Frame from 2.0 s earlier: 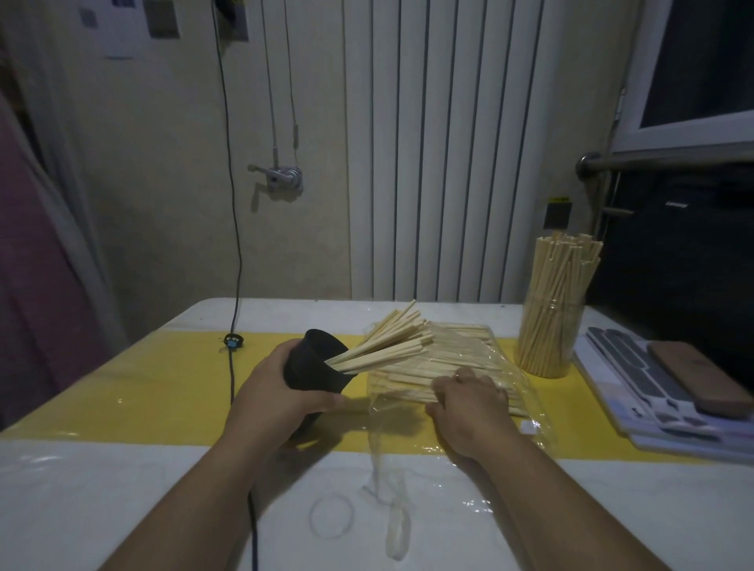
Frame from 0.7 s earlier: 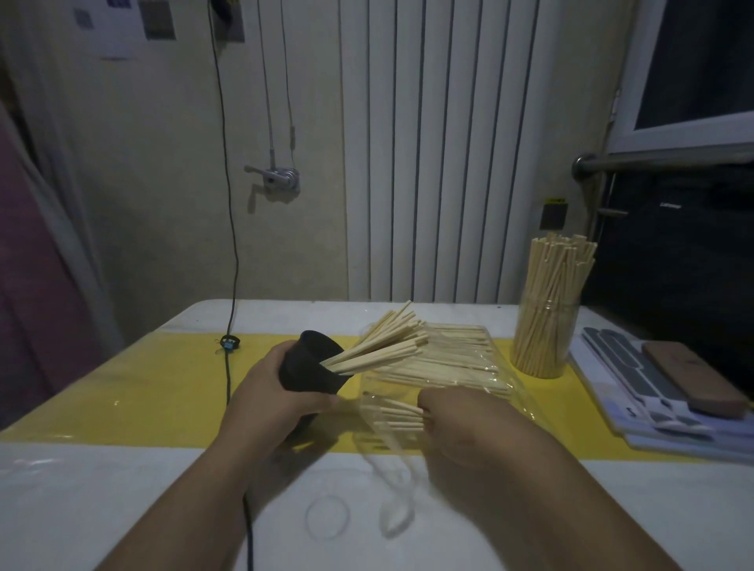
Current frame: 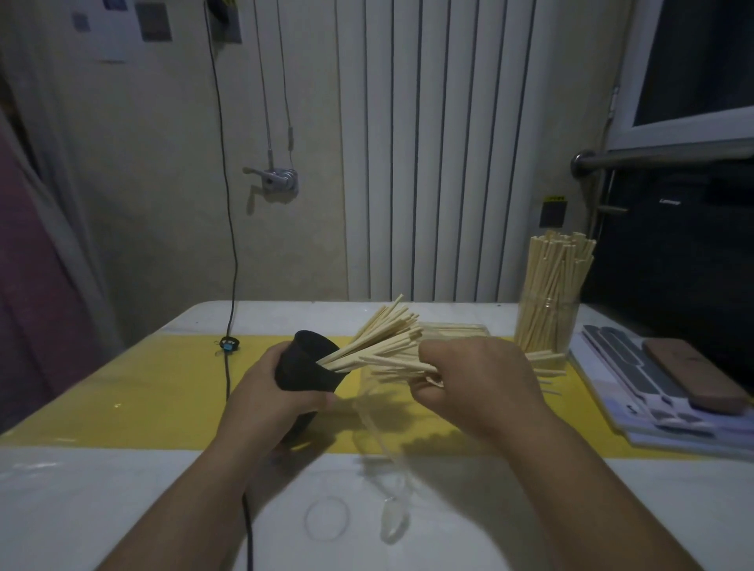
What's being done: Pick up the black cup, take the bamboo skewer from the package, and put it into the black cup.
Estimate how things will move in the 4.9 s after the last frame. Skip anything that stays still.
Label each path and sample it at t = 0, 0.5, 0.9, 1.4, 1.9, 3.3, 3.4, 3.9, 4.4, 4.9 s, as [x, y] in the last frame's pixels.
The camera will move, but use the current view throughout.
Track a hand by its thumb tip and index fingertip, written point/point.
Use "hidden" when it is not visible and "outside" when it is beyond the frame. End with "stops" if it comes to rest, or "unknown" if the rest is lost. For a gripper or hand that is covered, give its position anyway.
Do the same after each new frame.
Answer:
bunch of bamboo skewers: [459, 369] [457, 349] [432, 344] [427, 345] [391, 355] hidden hidden hidden hidden hidden
left hand: [336, 399]/[311, 350] [340, 403]/[317, 351] [340, 404]/[319, 351] [343, 409]/[328, 346] [342, 411]/[325, 349] [338, 400]/[313, 350] stops
right hand: [411, 371]/[439, 368] [425, 315]/[434, 328] [399, 327]/[400, 332] [422, 327]/[415, 337] [445, 325]/[441, 326] [424, 404]/[411, 387] [422, 400]/[416, 374] [429, 398]/[430, 376] [430, 394]/[429, 385] [439, 402]/[419, 385]

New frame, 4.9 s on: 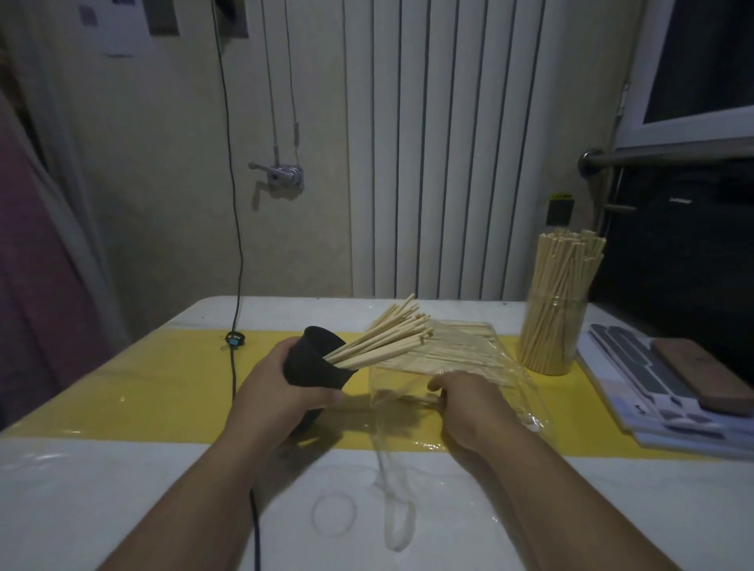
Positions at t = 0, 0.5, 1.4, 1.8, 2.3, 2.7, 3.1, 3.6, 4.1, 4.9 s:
bunch of bamboo skewers: [445, 400] [447, 407] [456, 390] [456, 346] [461, 337] [465, 330] [439, 338] [423, 343] [393, 353] hidden
right hand: [445, 399]/[424, 382] [441, 407]/[436, 403] [423, 394]/[446, 400] [430, 342]/[452, 361] [454, 317]/[454, 322] [427, 312]/[428, 306] [420, 326]/[413, 335] [406, 336]/[433, 338] [422, 325]/[443, 329] [459, 319]/[443, 335]

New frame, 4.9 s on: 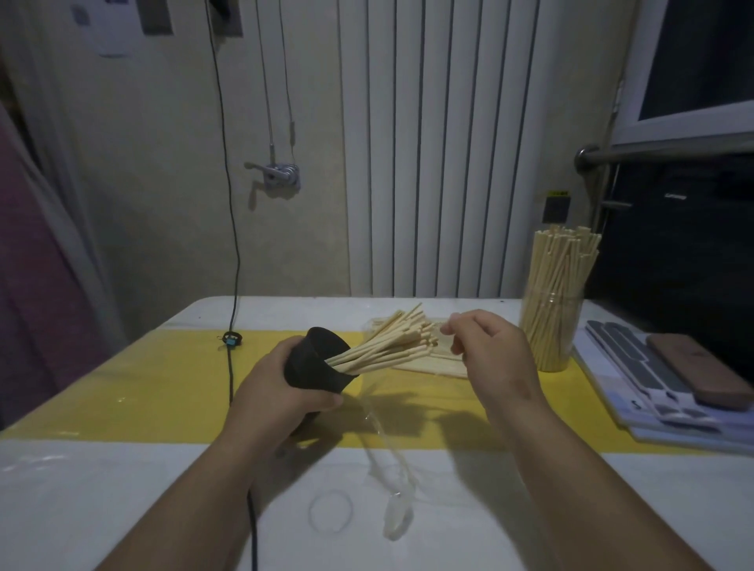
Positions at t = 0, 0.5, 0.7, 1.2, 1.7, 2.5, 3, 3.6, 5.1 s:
bunch of bamboo skewers: hidden hidden hidden hidden hidden [429, 402] [433, 417] [448, 408] [433, 342]
right hand: [455, 316]/[439, 333] [432, 392]/[409, 391] [418, 400]/[416, 367] [432, 394]/[426, 372] [427, 389]/[423, 363] [423, 397]/[419, 390] [440, 423]/[434, 419] [424, 410]/[432, 410] [402, 331]/[408, 337]

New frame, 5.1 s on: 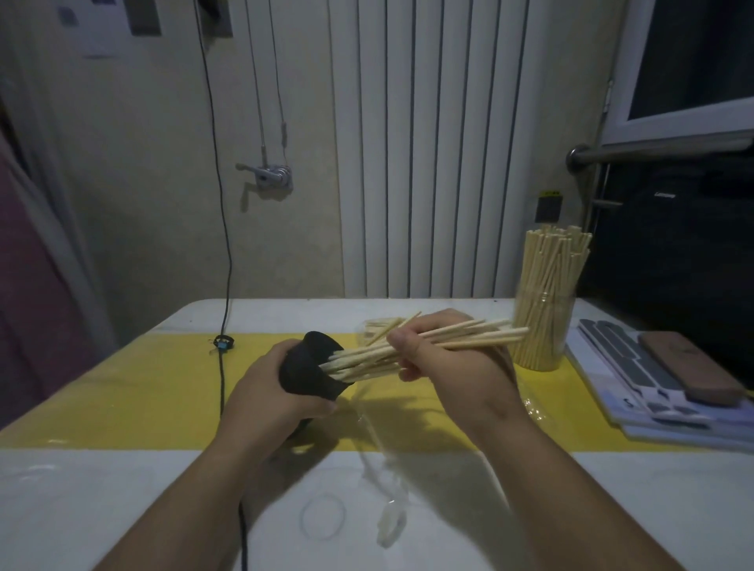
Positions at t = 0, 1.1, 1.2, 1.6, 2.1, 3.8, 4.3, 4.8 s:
bunch of bamboo skewers: [424, 344] [384, 362] [377, 366] hidden hidden hidden hidden hidden
left hand: [338, 408]/[322, 343] [339, 419]/[326, 350] [338, 419]/[327, 351] [334, 410]/[319, 350] [332, 398]/[305, 349] [340, 379]/[318, 338] [347, 381]/[318, 345] [344, 385]/[319, 346]
right hand: [392, 333]/[399, 339] [406, 323]/[413, 313] [413, 323]/[406, 305] [436, 326]/[420, 313] [425, 383]/[409, 394] unknown

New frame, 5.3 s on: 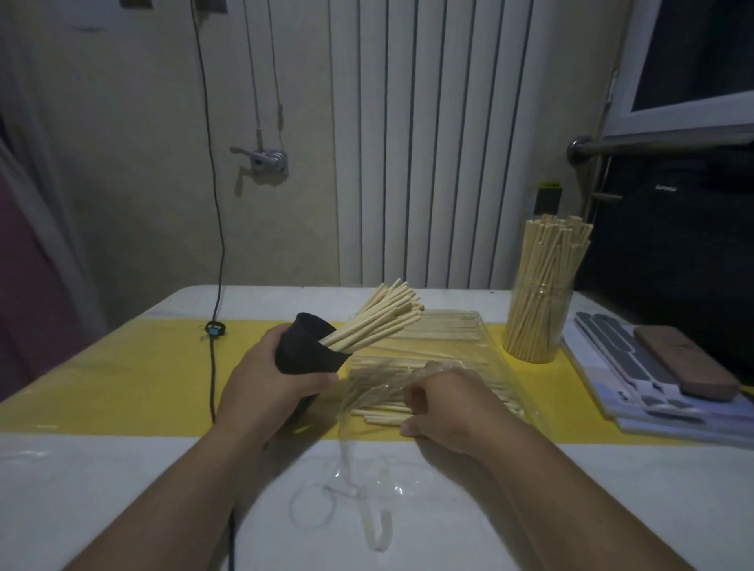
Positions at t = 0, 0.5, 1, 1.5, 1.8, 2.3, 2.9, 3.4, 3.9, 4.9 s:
bunch of bamboo skewers: [426, 411] [430, 410] [426, 395] [442, 358] [437, 347] [446, 319] [422, 328] [374, 342] hidden hidden
left hand: [338, 376]/[313, 334] [338, 376]/[312, 334] [334, 377]/[309, 335] [329, 377]/[303, 332] [337, 387]/[306, 335] [343, 396]/[321, 336] [345, 405]/[329, 334] [342, 406]/[328, 334] [339, 391]/[311, 333] [335, 385]/[308, 333]
right hand: [393, 423]/[415, 407] [393, 420]/[405, 413] [392, 385]/[401, 391] [397, 356]/[425, 370] [424, 302]/[433, 326] [417, 287]/[410, 314] [390, 304]/[399, 301] [417, 301]/[400, 295] [443, 341]/[437, 342] [407, 400]/[395, 389]

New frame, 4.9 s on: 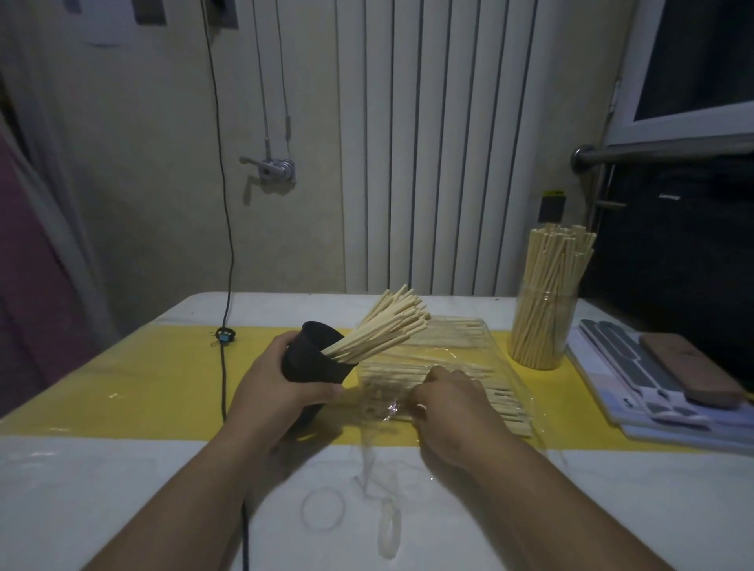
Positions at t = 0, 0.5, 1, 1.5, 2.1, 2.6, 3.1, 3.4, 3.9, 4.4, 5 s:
black cup: [312, 363] [312, 362] [312, 362] [311, 362] [310, 362] [314, 363] [325, 368] [328, 368] [328, 369] [323, 366] [316, 365]
bunch of bamboo skewers: hidden [434, 414] [432, 413] [439, 405] [462, 366] [467, 336] [443, 336] [436, 341] [395, 350] hidden hidden
left hand: [344, 390]/[319, 339] [344, 390]/[319, 339] [345, 389]/[317, 337] [344, 390]/[318, 338] [342, 388]/[315, 335] [344, 395]/[322, 340] [348, 407]/[338, 339] [349, 413]/[339, 342] [350, 413]/[340, 341] [347, 406]/[335, 338] [350, 398]/[326, 338]
right hand: [414, 406]/[402, 395] [403, 410]/[411, 402] [411, 408]/[409, 403] [399, 394]/[410, 401] [411, 354]/[442, 371] [445, 306]/[439, 312] [439, 304]/[431, 332] [428, 306]/[431, 332] [451, 305]/[439, 316] [465, 313]/[438, 305] [422, 395]/[402, 409]

